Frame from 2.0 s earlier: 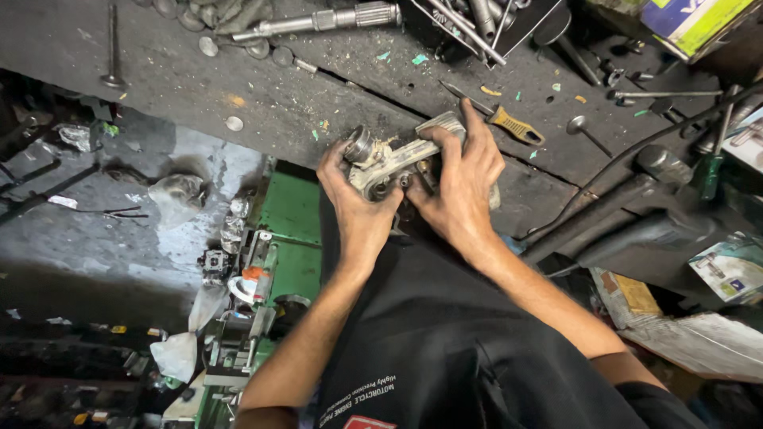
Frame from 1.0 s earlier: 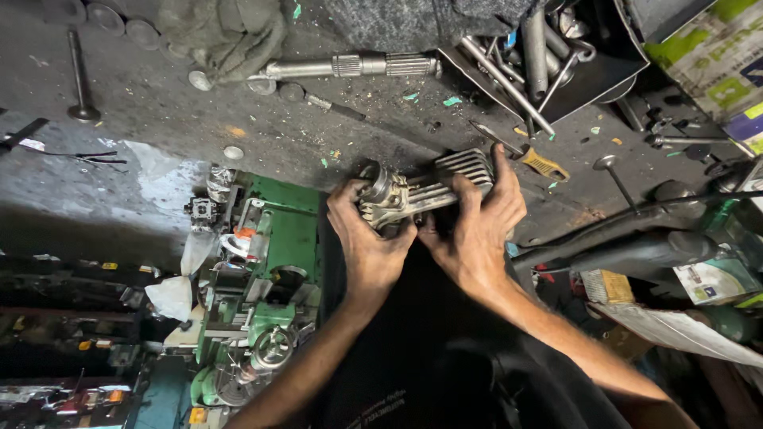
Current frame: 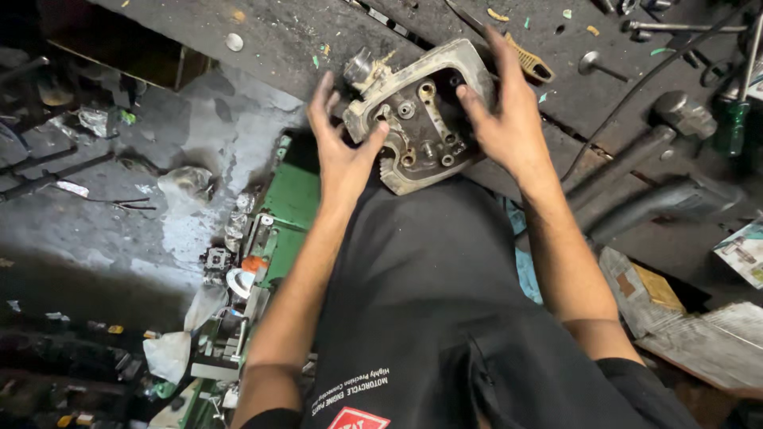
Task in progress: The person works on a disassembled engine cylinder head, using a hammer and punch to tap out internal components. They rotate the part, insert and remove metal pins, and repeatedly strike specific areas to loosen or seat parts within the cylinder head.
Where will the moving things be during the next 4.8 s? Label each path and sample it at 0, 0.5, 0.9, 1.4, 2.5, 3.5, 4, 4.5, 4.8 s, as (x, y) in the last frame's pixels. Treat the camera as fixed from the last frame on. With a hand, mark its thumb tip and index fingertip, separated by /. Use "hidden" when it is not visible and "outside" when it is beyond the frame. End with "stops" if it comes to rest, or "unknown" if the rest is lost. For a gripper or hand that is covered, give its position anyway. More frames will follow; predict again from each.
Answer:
engine cylinder head: (422, 119) (417, 108) (423, 158) (451, 244) (436, 152) (450, 144) stops
yellow-handled file: (510, 48) (510, 48) (510, 48) (510, 48) (510, 48) (573, 121) (526, 152) (518, 145) (516, 148)
left hand: (387, 129)/(327, 76) (398, 195)/(367, 120) (399, 245)/(365, 156) (418, 353)/(372, 223) (442, 239)/(441, 158) (450, 235)/(440, 146) (470, 231)/(435, 141) stops
right hand: (461, 90)/(491, 28) (470, 73)/(494, 36) (480, 107)/(494, 89) (517, 203)/(526, 184) (479, 113)/(486, 94) (562, 120)/(617, 87) (515, 148)/(549, 141) (510, 141)/(543, 131) (489, 177)/(542, 137)

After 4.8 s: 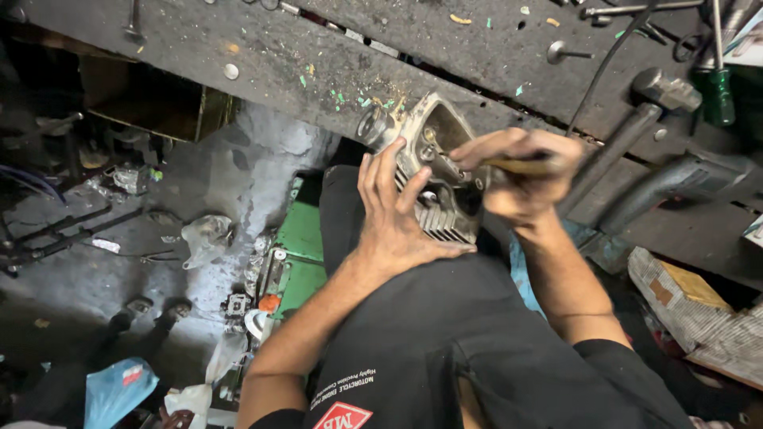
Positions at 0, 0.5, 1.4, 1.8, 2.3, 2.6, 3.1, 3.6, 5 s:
yellow-handled file: (501, 163) (484, 170) (474, 167) (467, 171) (466, 179) (482, 137) (489, 100) (487, 143) (517, 104)
left hand: (471, 249)/(425, 166) (470, 250)/(424, 168) (466, 252)/(421, 168) (466, 252)/(415, 169) (461, 251)/(407, 165) (463, 253)/(411, 164) (469, 252)/(418, 166) (473, 252)/(422, 167) (403, 161)/(363, 122)
right hand: (484, 196)/(524, 150) (458, 184)/(497, 153) (466, 167)/(461, 160) (460, 168)/(477, 150) (461, 171)/(465, 162) (461, 140)/(475, 125) (481, 105)/(489, 93) (473, 138)/(475, 126) (502, 114)/(518, 122)

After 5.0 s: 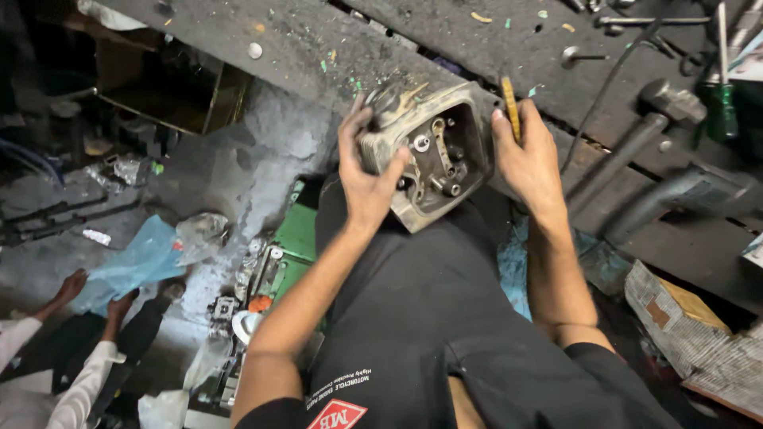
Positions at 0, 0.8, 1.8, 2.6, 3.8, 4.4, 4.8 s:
engine cylinder head: (427, 153) (444, 102) (440, 123) (438, 102) (429, 141) stops
yellow-handled file: (510, 105) (574, 122) (565, 96) (529, 86) (435, 64) (443, 74) (445, 76)
left hand: (404, 150)/(368, 111) (418, 62)/(401, 25) (424, 45)/(426, 30) (426, 50)/(429, 26) (439, 76)/(446, 57) (446, 84)/(452, 69) (448, 84)/(456, 72)
right hand: (497, 113)/(511, 122) (589, 125)/(567, 112) (555, 96)/(599, 78) (517, 80)/(552, 59) (481, 128)/(498, 103) stops

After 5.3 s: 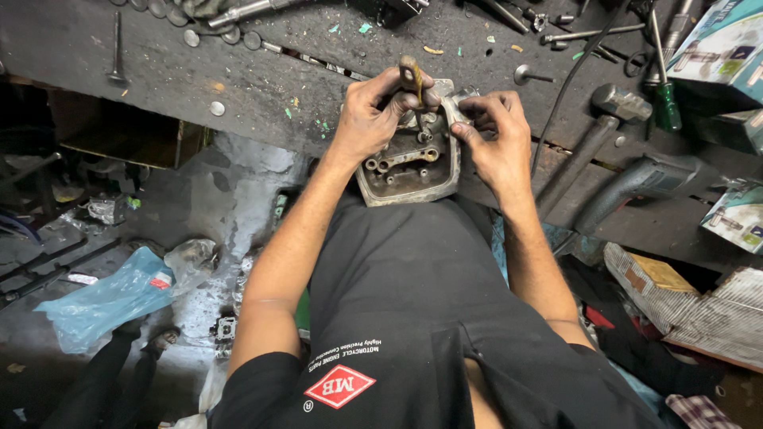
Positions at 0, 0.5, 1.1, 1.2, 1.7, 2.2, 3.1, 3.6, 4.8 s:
yellow-handled file: (416, 88) (415, 89) (447, 114) (449, 117) (423, 101) (430, 99) (404, 81) (388, 70) (437, 102)
left hand: (419, 100)/(427, 81) (416, 97)/(424, 81) (442, 129)/(463, 99) (443, 130)/(465, 103) (426, 109)/(435, 89) (431, 112)/(440, 87) (450, 136)/(467, 129) (392, 82)/(393, 59) (431, 112)/(443, 84)
right hand: (454, 128)/(466, 104) (454, 128)/(468, 105) (537, 82)/(543, 57) (484, 89)/(481, 62) outside (520, 32)/(526, 15) (446, 54)/(443, 24) (555, 29)/(549, 10) (508, 68)/(499, 61)

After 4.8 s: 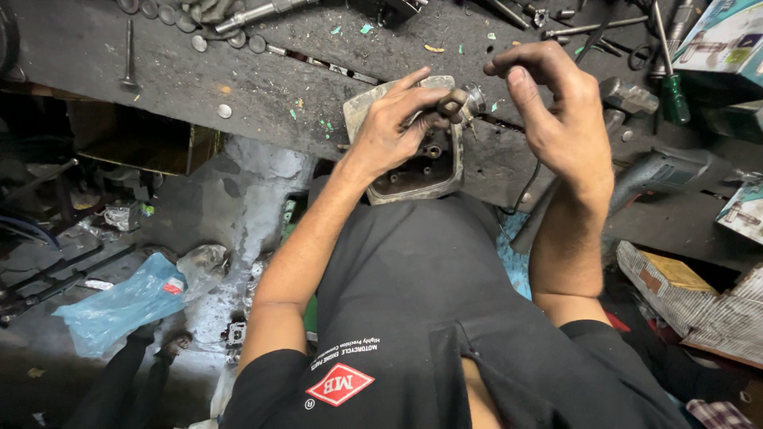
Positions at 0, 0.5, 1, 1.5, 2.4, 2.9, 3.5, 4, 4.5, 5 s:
engine cylinder head: (409, 145) (409, 145) (409, 145) (409, 145) (409, 145) (424, 120) (435, 123) (425, 135) (424, 133) (454, 117)
yellow-handled file: (444, 107) (468, 121) (431, 102) (392, 81) (375, 124) (373, 126) (364, 86) (385, 31) (385, 4) (385, 4)
left hand: (438, 117)/(448, 90) (440, 128)/(472, 107) (460, 140)/(471, 125) (393, 92)/(391, 78) (377, 119)/(368, 106) (380, 113)/(378, 105) (366, 84)/(365, 73) (386, 44)/(383, 12) (375, 129)/(358, 111) (379, 157)/(365, 131)
right hand: (512, 72)/(503, 65) (536, 68)/(524, 61) (481, 42)/(465, 50) (578, 28)/(561, 34) (493, 77)/(493, 67) (485, 72)/(475, 58) (496, 72)/(497, 59) (512, 112)/(517, 99) (491, 117)/(483, 105) (575, 134)/(543, 102)

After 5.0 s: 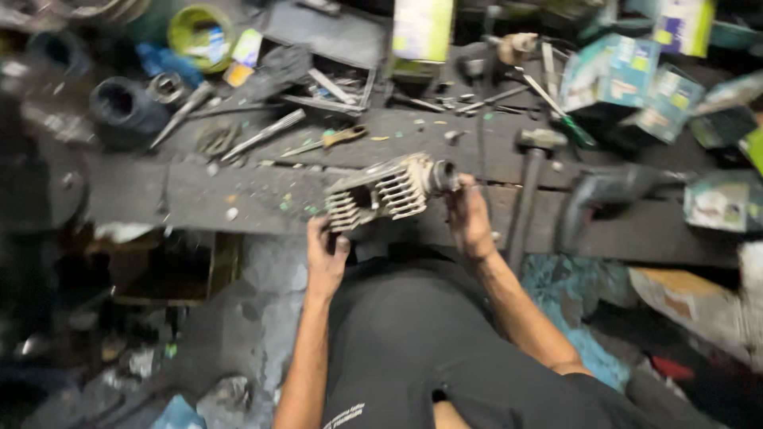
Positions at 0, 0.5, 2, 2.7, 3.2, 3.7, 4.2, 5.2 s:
engine cylinder head: (381, 194) (415, 220) (403, 216) (400, 219) (400, 215) (389, 197) stops
steel punch: (550, 69) (550, 69) (550, 69) hidden hidden (480, 191) (377, 201) (391, 221)
left hand: (343, 237)/(331, 221) (374, 263)/(361, 227) (362, 195)/(368, 182) (367, 197)/(370, 188) (368, 195)/(371, 186) (418, 223)/(417, 184) (386, 217)/(394, 195) (388, 232)/(398, 211)
right hand: (473, 187)/(447, 172) (471, 225)/(464, 232) (468, 204)/(471, 201) (541, 67)/(548, 63) (573, 65)/(577, 67) (515, 206)/(525, 190) (484, 164)/(495, 157) (512, 180)/(541, 176)

